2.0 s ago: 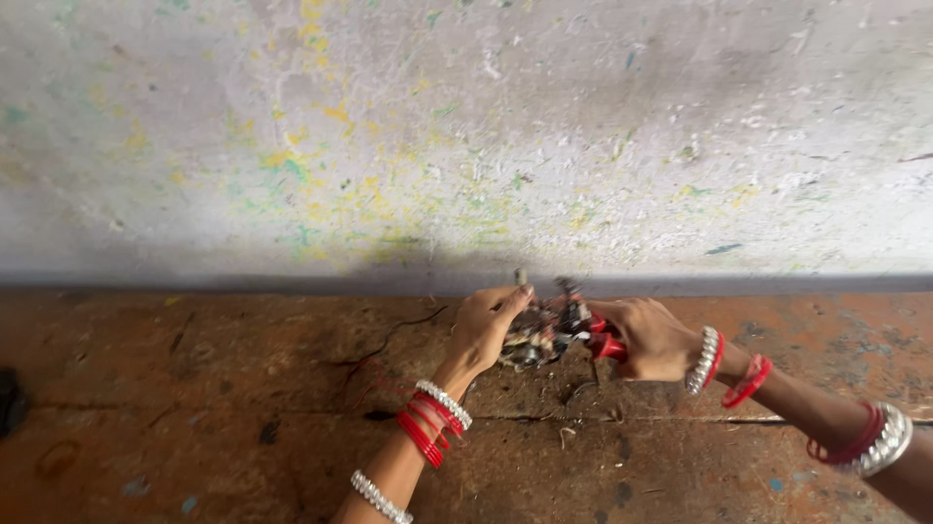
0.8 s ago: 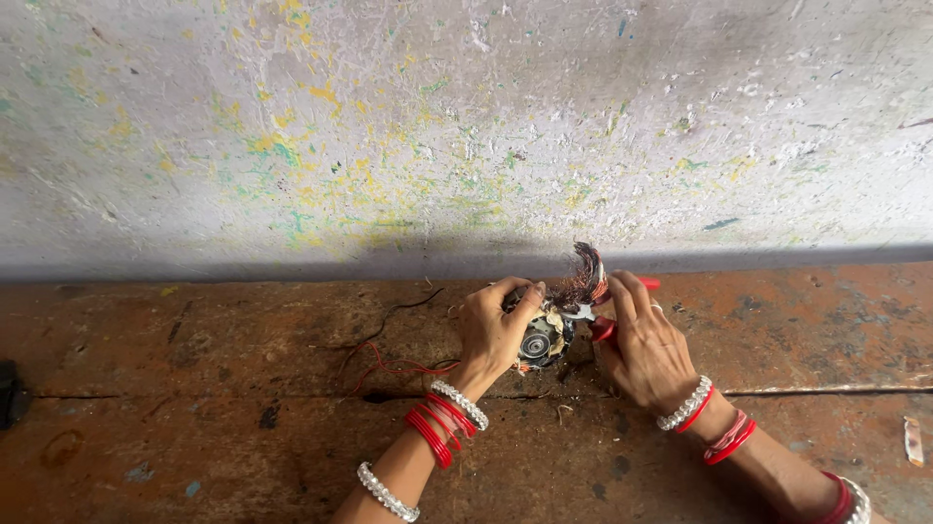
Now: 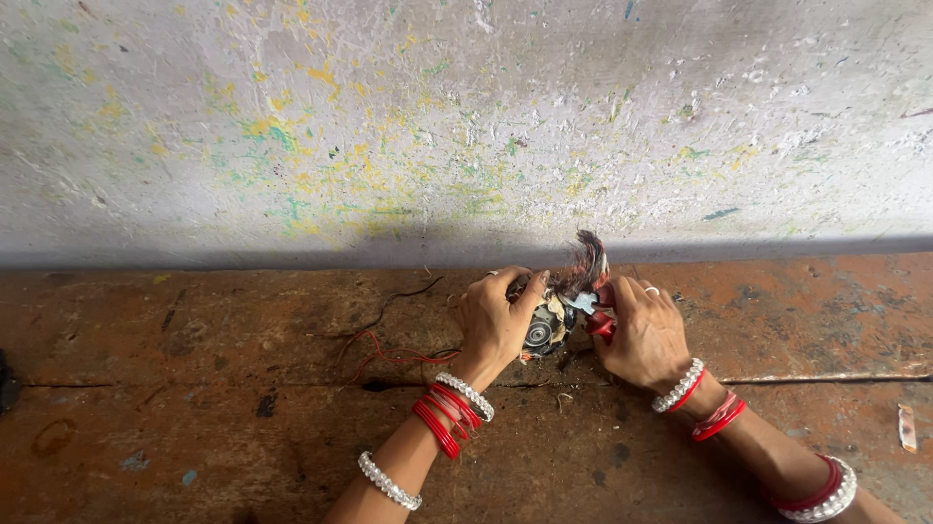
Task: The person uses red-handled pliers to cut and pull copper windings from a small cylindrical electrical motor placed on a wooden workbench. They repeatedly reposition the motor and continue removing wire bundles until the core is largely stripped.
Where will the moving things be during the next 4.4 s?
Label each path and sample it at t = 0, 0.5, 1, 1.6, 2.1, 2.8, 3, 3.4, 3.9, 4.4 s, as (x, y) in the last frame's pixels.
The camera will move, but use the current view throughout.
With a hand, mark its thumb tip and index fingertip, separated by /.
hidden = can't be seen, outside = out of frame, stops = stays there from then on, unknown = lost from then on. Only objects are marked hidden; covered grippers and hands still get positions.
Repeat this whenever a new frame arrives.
red-handled pliers: (604, 310) (626, 321) (623, 314) (619, 304) (612, 321) (628, 345) (632, 340) (624, 341) (619, 322) (616, 322)
bundle of copper windings: (589, 262) (573, 331) (562, 301) (580, 304) (588, 287) (588, 285) (585, 283) (576, 273) (573, 271) (575, 265)
left hand: (543, 279)/(530, 279) (552, 303)/(559, 297) (547, 290)/(550, 294) (549, 289)/(538, 294) (548, 293)/(535, 296) (552, 309)/(540, 296) (553, 310)/(539, 294) (545, 293)/(536, 292) (541, 290)/(534, 297) (535, 289)/(530, 290)
right hand: (603, 329)/(611, 293) (619, 317)/(624, 286) (637, 334)/(627, 284) (610, 301)/(621, 269) (622, 322)/(610, 304) (651, 377)/(607, 346) (651, 376)/(613, 348) (632, 374)/(616, 339) (630, 349)/(640, 282) (613, 352)/(641, 294)

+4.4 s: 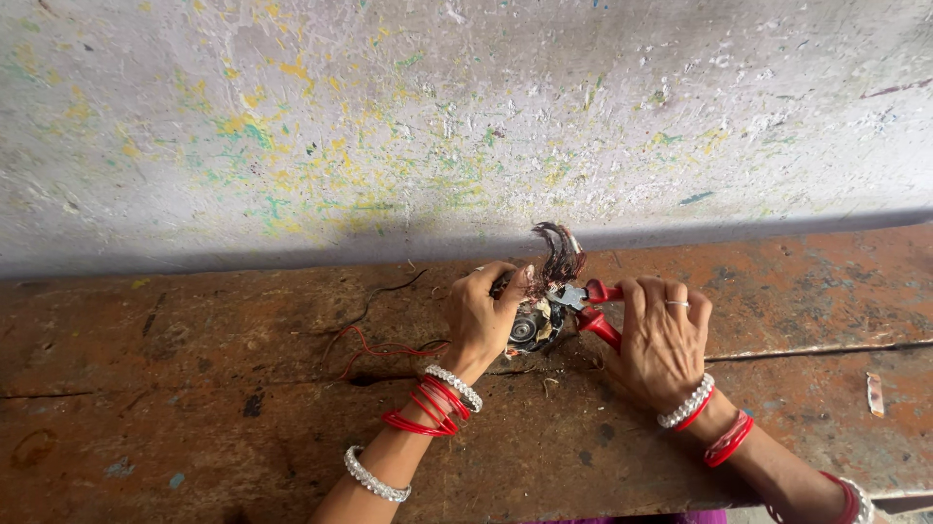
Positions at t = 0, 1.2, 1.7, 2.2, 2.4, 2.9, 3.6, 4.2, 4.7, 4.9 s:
red-handled pliers: (602, 309) (603, 328) (622, 344) (622, 335) (614, 326) (594, 306) (600, 310) (588, 303) (604, 334) (613, 347)
bundle of copper windings: (560, 255) (564, 267) (566, 280) (555, 280) (558, 264) (543, 257) (557, 263) (545, 267) (550, 276) (550, 290)
left hand: (521, 279)/(517, 281) (523, 292)/(519, 287) (532, 302)/(524, 294) (536, 297)/(524, 291) (532, 285)/(523, 287) (518, 278)/(512, 278) (520, 282)/(517, 296) (520, 278)/(514, 283) (524, 297)/(518, 288) (528, 306)/(524, 301)
right hand: (600, 338)/(625, 280) (592, 367)/(587, 299) (657, 395)/(603, 356) (631, 367)/(619, 355) (613, 343)/(604, 298) (598, 332)/(613, 267) (596, 309)/(618, 279) (603, 312)/(600, 280) (619, 370)/(573, 322) (636, 386)/(590, 354)

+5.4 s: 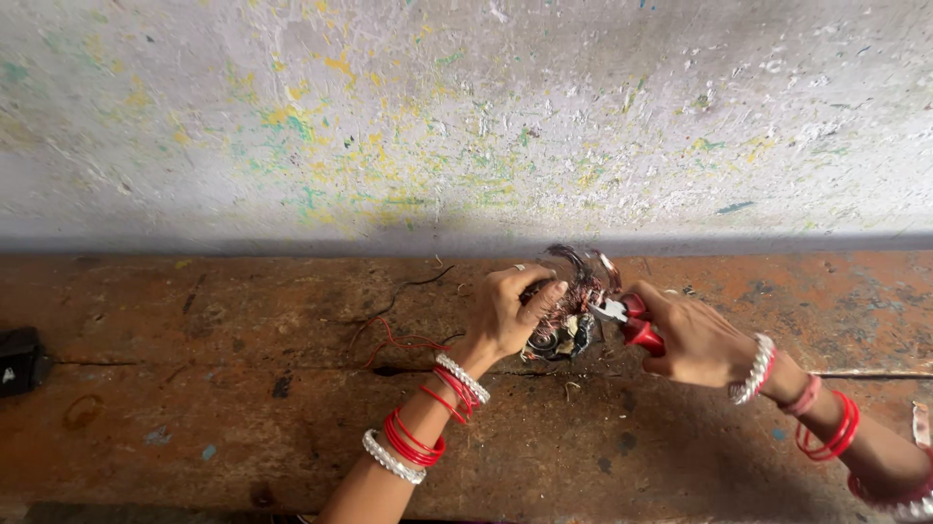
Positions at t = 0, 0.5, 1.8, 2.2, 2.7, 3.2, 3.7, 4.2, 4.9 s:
red-handled pliers: (639, 323) (662, 344) (675, 323) (675, 323) (675, 323) (675, 323) (666, 330) (684, 322) (665, 315)
bundle of copper windings: (586, 277) (576, 272) (567, 312) (571, 313) (622, 271) (612, 274) (613, 271) (600, 264) (570, 267)
left hand: (554, 293)/(549, 284) (546, 286)/(545, 282) (533, 264)/(536, 298) (526, 259)/(539, 290) (535, 269)/(532, 305) (574, 298)/(551, 273) (555, 273)/(550, 276) (553, 279)/(544, 282) (543, 304)/(551, 269)
right hand: (650, 357)/(627, 313) (663, 370)/(655, 323) (600, 328)/(580, 304) (584, 320)/(553, 299) (611, 283)/(603, 291) (632, 299)/(630, 222) (708, 353)/(669, 297) (695, 337)/(696, 318) (666, 351)/(668, 282)

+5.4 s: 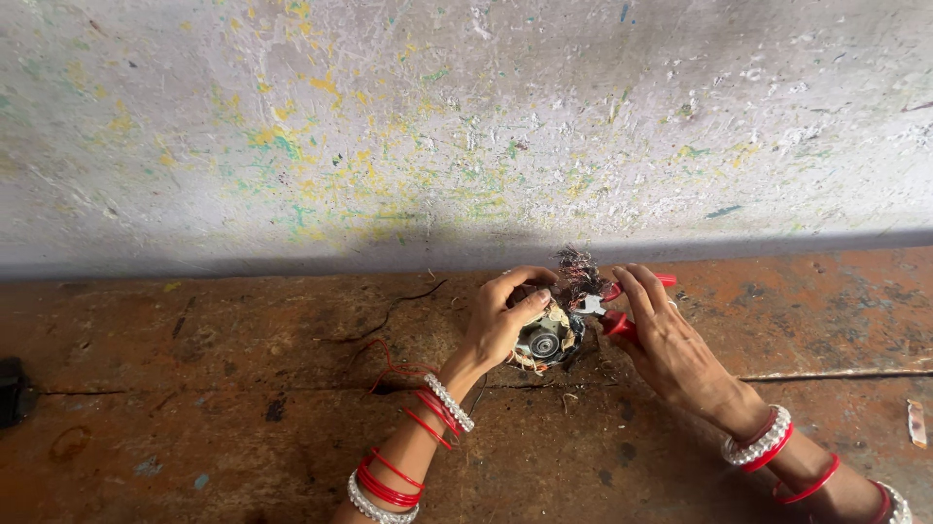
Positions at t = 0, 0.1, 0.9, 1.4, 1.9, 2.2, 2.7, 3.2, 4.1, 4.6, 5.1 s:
red-handled pliers: (621, 309) (618, 306) (614, 310) (619, 313) (603, 311) (588, 310) (593, 318) (612, 330) (636, 337) (663, 354) (663, 354)
bundle of copper windings: (579, 274) (575, 271) (564, 274) (559, 270) (560, 273) (554, 266) (556, 271) (573, 276) (559, 259) (564, 262) (540, 274)
left hand: (547, 294)/(556, 278) (542, 295)/(552, 276) (573, 331)/(552, 284) (553, 301)/(551, 289) (541, 295)/(545, 282) (532, 295)/(534, 275) (537, 289)/(531, 267) (542, 282)/(546, 273) (530, 277)/(539, 292) (533, 290)/(536, 285) (516, 276)/(525, 289)
right hand: (614, 336)/(624, 268) (614, 335)/(625, 266) (612, 347)/(625, 272) (615, 350)/(629, 274) (599, 343)/(626, 276) (592, 333)/(610, 275) (600, 333)/(606, 302) (624, 349)/(602, 330) (636, 351)/(620, 326) (582, 329)/(581, 291) (543, 314)/(551, 283)

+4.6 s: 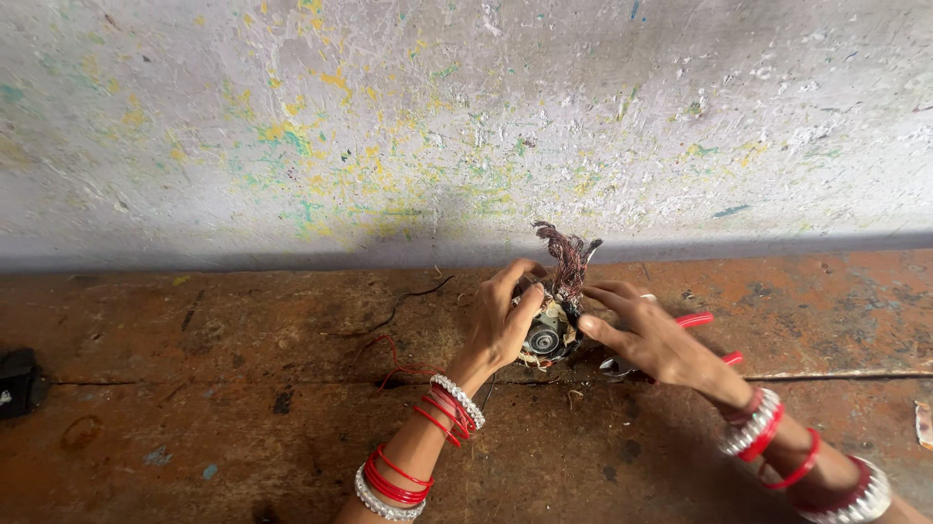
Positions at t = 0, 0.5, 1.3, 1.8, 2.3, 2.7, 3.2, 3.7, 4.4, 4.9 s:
red-handled pliers: (668, 354) (668, 354) (668, 354) (658, 357) (671, 329) (639, 304) (612, 301) (602, 300) (605, 310) (644, 340)
small cylindrical electric motor: (547, 329) (542, 331) (551, 331) (555, 330) (553, 333) (553, 332) (548, 331) (547, 331) (551, 328) (564, 342)
bundle of copper windings: (569, 259) (545, 270) (564, 268) (564, 270) (571, 271) (570, 268) (563, 265) (553, 270) (565, 261) (578, 276)
left hand: (538, 286)/(541, 282) (521, 273)/(530, 286) (542, 284)/(537, 298) (544, 280)/(534, 295) (528, 276)/(527, 281) (547, 287)/(544, 285) (547, 289)/(547, 277) (548, 290)/(536, 292) (538, 284)/(541, 306) (559, 297)/(549, 309)
right hand: (586, 326)/(586, 289) (547, 311)/(556, 280) (573, 300)/(578, 264) (715, 371)/(653, 323) (683, 337)/(691, 313) (638, 332)/(658, 265) (607, 332)/(624, 257) (603, 324)/(619, 258) (623, 319)/(616, 303) (658, 374)/(615, 356)

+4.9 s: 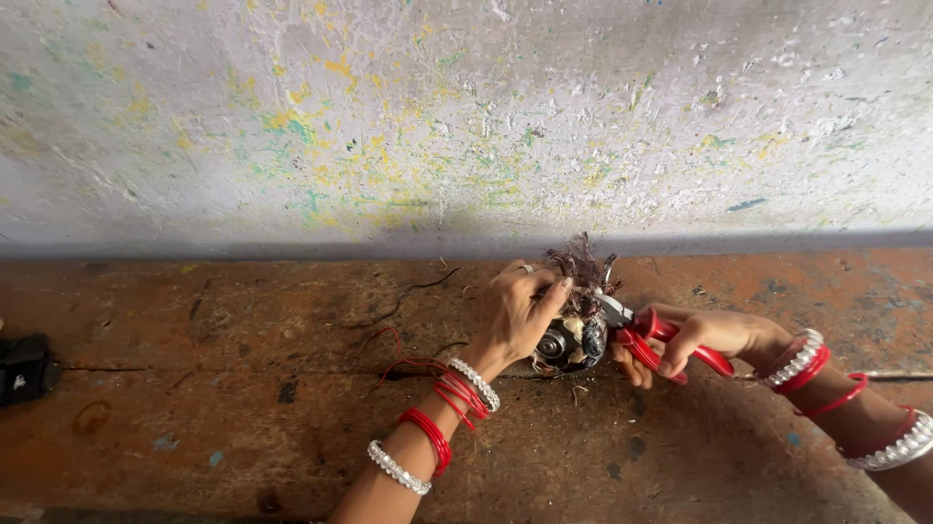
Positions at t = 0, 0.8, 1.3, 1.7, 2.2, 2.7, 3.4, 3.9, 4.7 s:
red-handled pliers: (649, 333) (671, 342) (693, 331) stops
small cylindrical electric motor: (567, 335) (564, 335) (559, 329) (571, 322) (558, 323) stops
bundle of copper windings: (583, 268) (585, 261) (576, 274) (609, 256) (643, 300) (638, 240) hidden hidden hidden
left hand: (563, 288)/(553, 302) (561, 291)/(574, 275) (558, 286)/(557, 276) (570, 290)/(566, 283) (553, 285)/(540, 288) (560, 290)/(546, 289) (559, 299)/(549, 291) (547, 312)/(553, 289) (546, 324)/(560, 283)
right hand: (663, 368)/(619, 349) (636, 303)/(618, 320) (574, 311)/(590, 272) (614, 286)/(618, 284) (661, 290)/(652, 275) (627, 272)/(642, 221) (819, 255)/(817, 239) (878, 337)/(883, 316) (897, 383)/(911, 355)

